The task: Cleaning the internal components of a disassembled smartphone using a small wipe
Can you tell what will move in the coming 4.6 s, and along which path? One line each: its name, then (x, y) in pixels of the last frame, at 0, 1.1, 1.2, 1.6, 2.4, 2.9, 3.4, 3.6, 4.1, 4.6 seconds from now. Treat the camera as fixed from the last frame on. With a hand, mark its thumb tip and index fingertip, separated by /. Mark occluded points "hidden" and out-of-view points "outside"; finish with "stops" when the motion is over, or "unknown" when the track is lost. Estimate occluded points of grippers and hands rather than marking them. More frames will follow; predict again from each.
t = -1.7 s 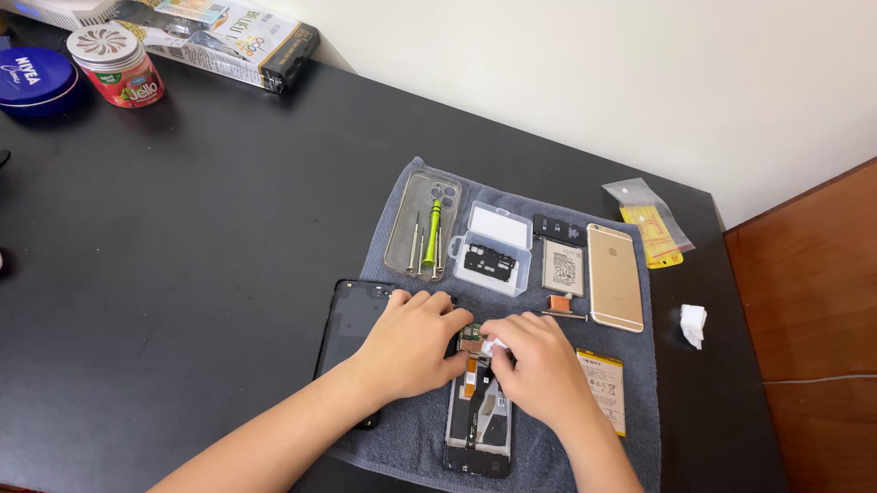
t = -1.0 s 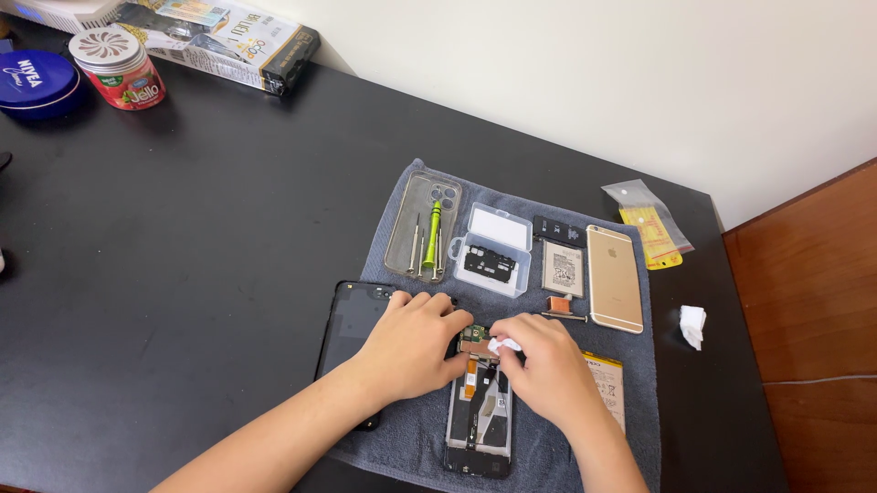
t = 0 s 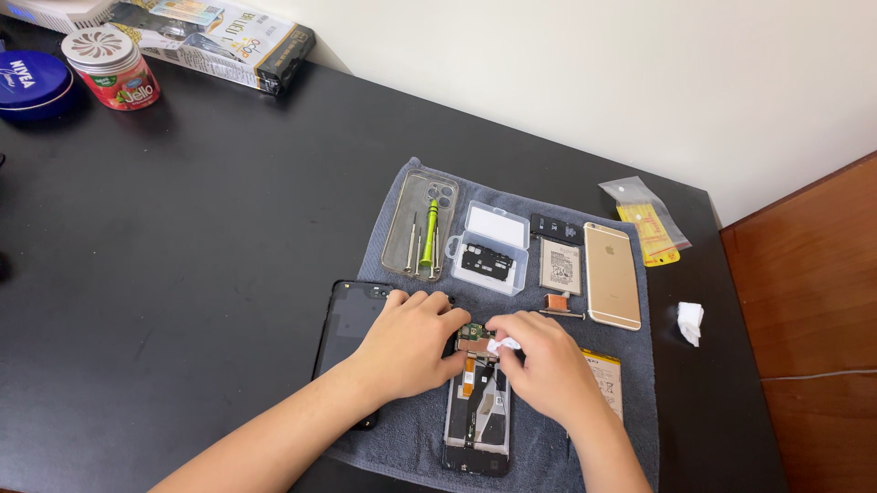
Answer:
small white wipe: (502, 345) (505, 345) (504, 345) (503, 346) (503, 347) (501, 350) (500, 350) (503, 346) (508, 351) (509, 370)
right hand: (507, 350)/(491, 333) (508, 348)/(493, 326) (508, 348)/(491, 327) (509, 349)/(492, 329) (513, 348)/(495, 338) (511, 353)/(494, 341) (510, 352)/(491, 340) (512, 349)/(493, 332) (516, 353)/(498, 341) (509, 375)/(502, 375)

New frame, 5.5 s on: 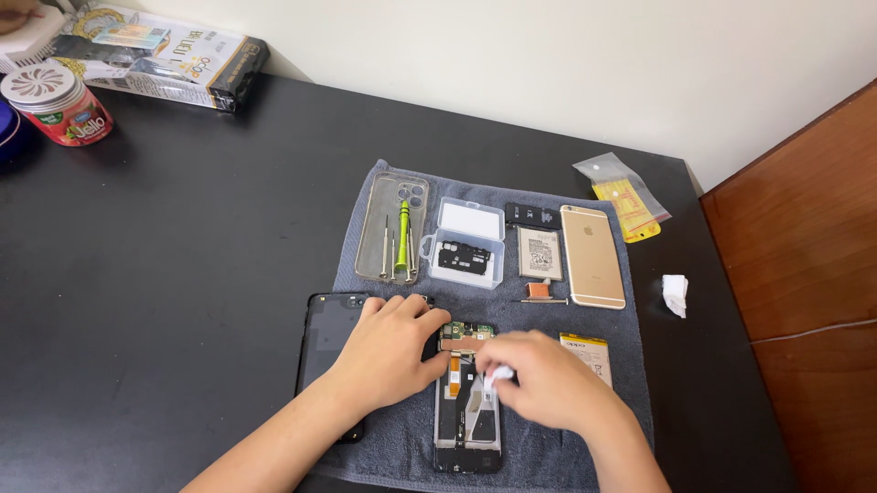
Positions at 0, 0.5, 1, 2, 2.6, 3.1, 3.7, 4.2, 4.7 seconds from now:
small white wipe: (497, 375) (500, 390) (484, 422) (447, 431) (490, 408) (494, 427) (451, 435) (456, 438) (465, 438)
right hand: (496, 380)/(490, 381) (496, 397)/(488, 398) (488, 426)/(477, 426) (454, 427)/(453, 431) (495, 410)/(487, 412) (499, 434)/(491, 431) (454, 438)/(449, 441) (460, 441)/(453, 443) (464, 440)/(461, 443)

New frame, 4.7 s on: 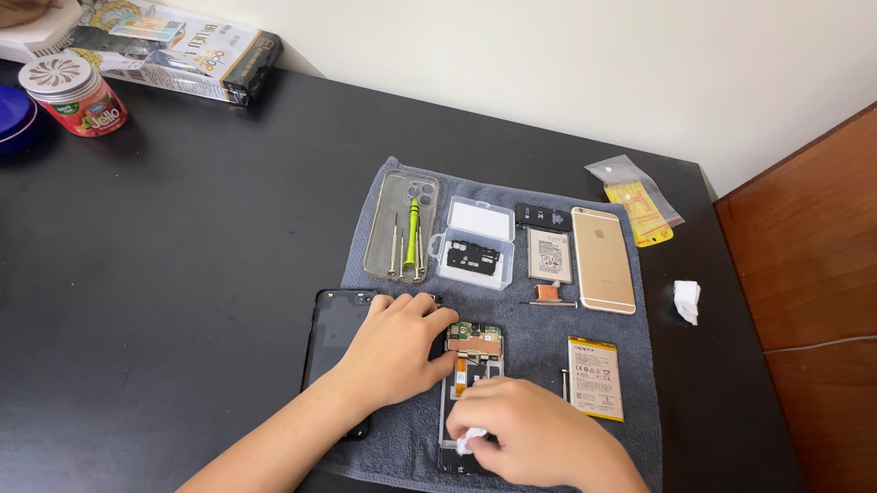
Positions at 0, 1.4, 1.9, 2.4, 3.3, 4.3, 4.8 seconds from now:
small white wipe: (470, 438) (511, 341) (513, 350) (513, 353) (498, 342) (484, 352) (487, 356)
right hand: (469, 441)/(466, 443) (510, 344)/(508, 343) (511, 355)/(499, 358) (512, 357)/(502, 360) (497, 342)/(496, 343) (490, 354)/(483, 350) (493, 360)/(491, 360)

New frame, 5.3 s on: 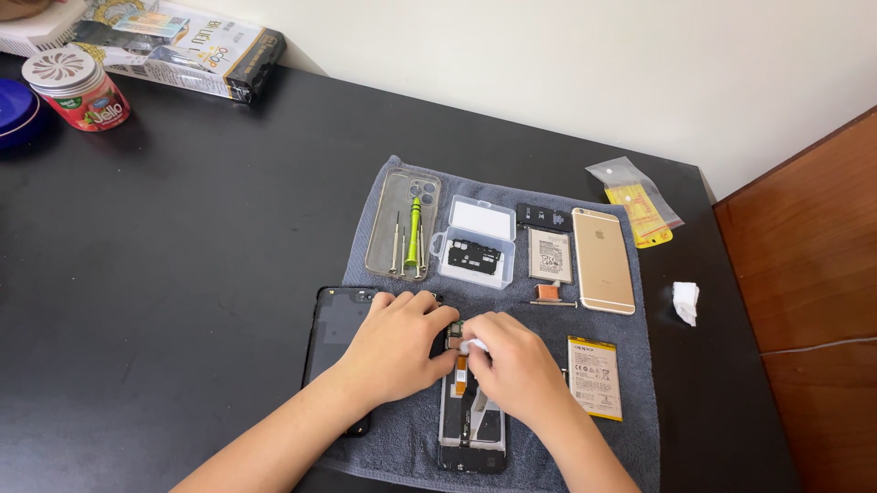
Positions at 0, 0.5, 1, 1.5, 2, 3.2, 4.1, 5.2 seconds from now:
small white wipe: (473, 345) (476, 348) (480, 345) (472, 347) (477, 344) (485, 345) (492, 342) (501, 341)
right hand: (480, 347)/(473, 344) (480, 347)/(481, 350) (485, 344)/(478, 338) (480, 346)/(478, 351) (482, 345)/(478, 345) (488, 343)/(486, 346) (495, 342)/(495, 344) (502, 340)/(501, 342)

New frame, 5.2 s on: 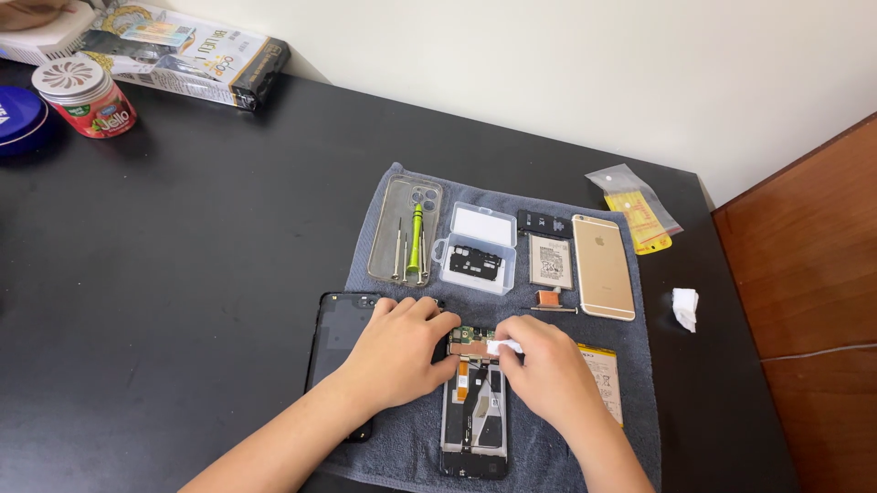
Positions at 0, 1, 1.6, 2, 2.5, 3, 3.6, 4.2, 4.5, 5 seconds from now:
small white wipe: (503, 346) (501, 346) (507, 351) (511, 345) (493, 344) (473, 346) (475, 342) (477, 342) (480, 343) (484, 344)
right hand: (504, 346)/(503, 348) (498, 347)/(498, 344) (502, 352)/(503, 352) (507, 345)/(509, 346) (494, 349)/(480, 315) (476, 350)/(461, 331) (476, 346)/(465, 327) (478, 346)/(467, 330) (480, 344)/(473, 333) (485, 344)/(478, 337)

